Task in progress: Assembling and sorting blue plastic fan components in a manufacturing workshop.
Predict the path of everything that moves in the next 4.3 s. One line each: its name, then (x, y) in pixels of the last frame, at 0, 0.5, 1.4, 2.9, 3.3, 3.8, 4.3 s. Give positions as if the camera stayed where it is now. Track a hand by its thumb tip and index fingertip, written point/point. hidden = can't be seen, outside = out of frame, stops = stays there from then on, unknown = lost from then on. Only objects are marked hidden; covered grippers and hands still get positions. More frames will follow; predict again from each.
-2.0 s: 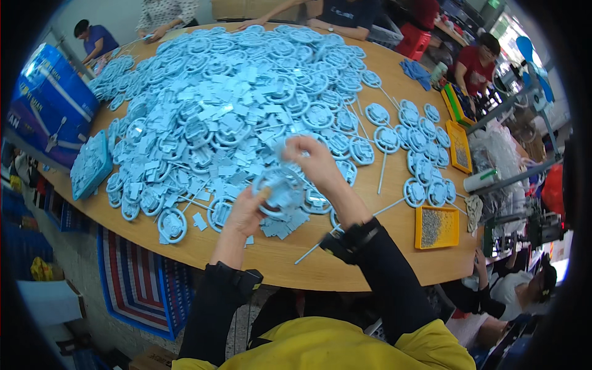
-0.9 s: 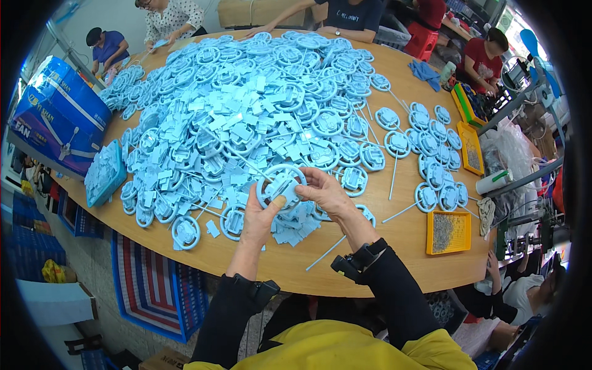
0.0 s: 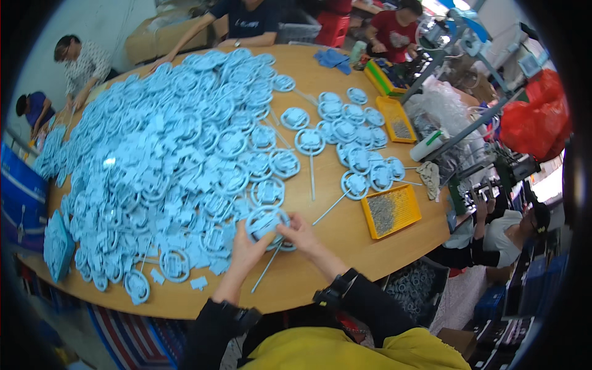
blue round fan housing with rod: (174, 265) (178, 258) (191, 251) hidden hidden hidden hidden
blue round fan housing with rod: (137, 285) (137, 285) (137, 285) (137, 285) (141, 278) (170, 256) (188, 229)
left hand: (277, 233)/(260, 214) (184, 265)/(166, 265) (189, 255)/(175, 246) (219, 258)/(200, 247) (147, 279)/(135, 281) (178, 263)/(178, 256) (213, 237)/(182, 206)
right hand: (281, 224)/(285, 215) (259, 219)/(260, 210) (244, 240)/(240, 235) (318, 202)/(316, 195) (244, 225)/(241, 213) (244, 224)/(244, 217) (207, 225)/(206, 225)

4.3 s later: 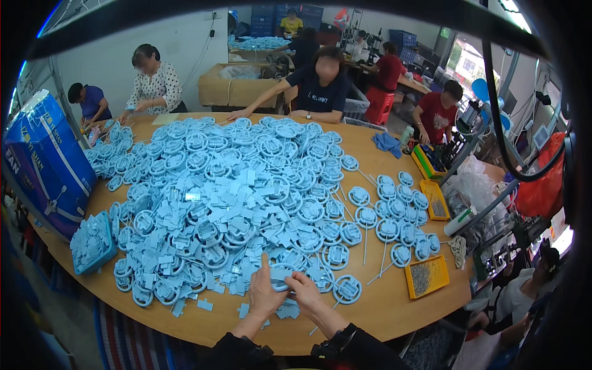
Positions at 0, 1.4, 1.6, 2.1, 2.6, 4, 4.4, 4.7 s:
blue round fan housing with rod: (280, 277) (308, 261) (329, 250) (387, 225) hidden hidden hidden hidden
blue round fan housing with rod: hidden hidden hidden hidden hidden (259, 266) (272, 271) (278, 269)
small blue plastic cover: hidden hidden hidden hidden hidden (259, 259) (277, 271) (281, 275)
left hand: (290, 286)/(268, 257) (307, 265)/(305, 251) (330, 257)/(325, 247) (277, 251)/(266, 244) (203, 232)/(197, 235) (251, 262)/(254, 254) (270, 269)/(268, 260) (274, 273)/(268, 260)
right hand: (288, 275)/(285, 276) (320, 264)/(317, 259) (338, 255)/(334, 255) (380, 234)/(374, 233) (250, 219)/(253, 202) (272, 263)/(271, 259) (288, 276)/(284, 271) (287, 275)/(292, 262)

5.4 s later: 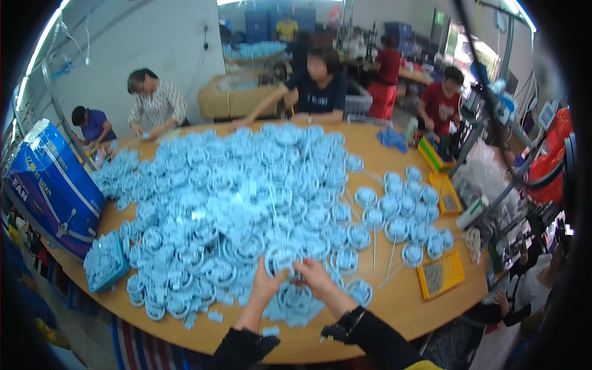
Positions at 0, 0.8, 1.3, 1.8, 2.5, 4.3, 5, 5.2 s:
blue round fan housing with rod: (283, 262) (325, 268) hidden hidden hidden hidden hidden hidden
blue round fan housing with rod: (358, 236) (358, 236) (358, 233) (371, 214) (389, 222) stops
blue round fan housing with rod: hidden hidden hidden hidden hidden (374, 275) (405, 256) (408, 256)
small blue plastic cover: (284, 265) (325, 269) hidden hidden hidden hidden hidden hidden
left hand: (286, 266)/(279, 255) (313, 272)/(304, 265) (284, 291)/(281, 282) (323, 304)/(315, 279) (290, 324)/(271, 304) (367, 289)/(370, 269) (393, 268)/(394, 259) (391, 267)/(392, 259)
right hand: (294, 261)/(291, 260) (338, 263)/(337, 265) (352, 244)/(361, 225) (355, 226)/(358, 220) (304, 242)/(300, 240) (371, 286)/(377, 280) (388, 268)/(387, 262) (396, 264)/(392, 262)

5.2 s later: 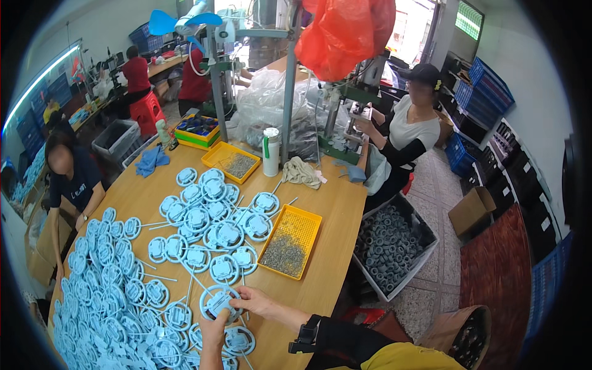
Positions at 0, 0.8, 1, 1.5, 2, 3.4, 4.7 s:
blue round fan housing with rod: (220, 303) (209, 226) (209, 226) (209, 226) hidden hidden hidden
left hand: (228, 310)/(224, 299) (210, 286)/(196, 279) (232, 338)/(208, 320) (253, 354)/(234, 340) (250, 322)/(240, 297) (195, 274)/(162, 268) (251, 220)/(249, 207)
right hand: (230, 301)/(229, 297) (221, 267)/(226, 257) (231, 315)/(230, 307) (268, 340)/(265, 330) (195, 249)/(175, 217) (171, 152)/(171, 154) outside

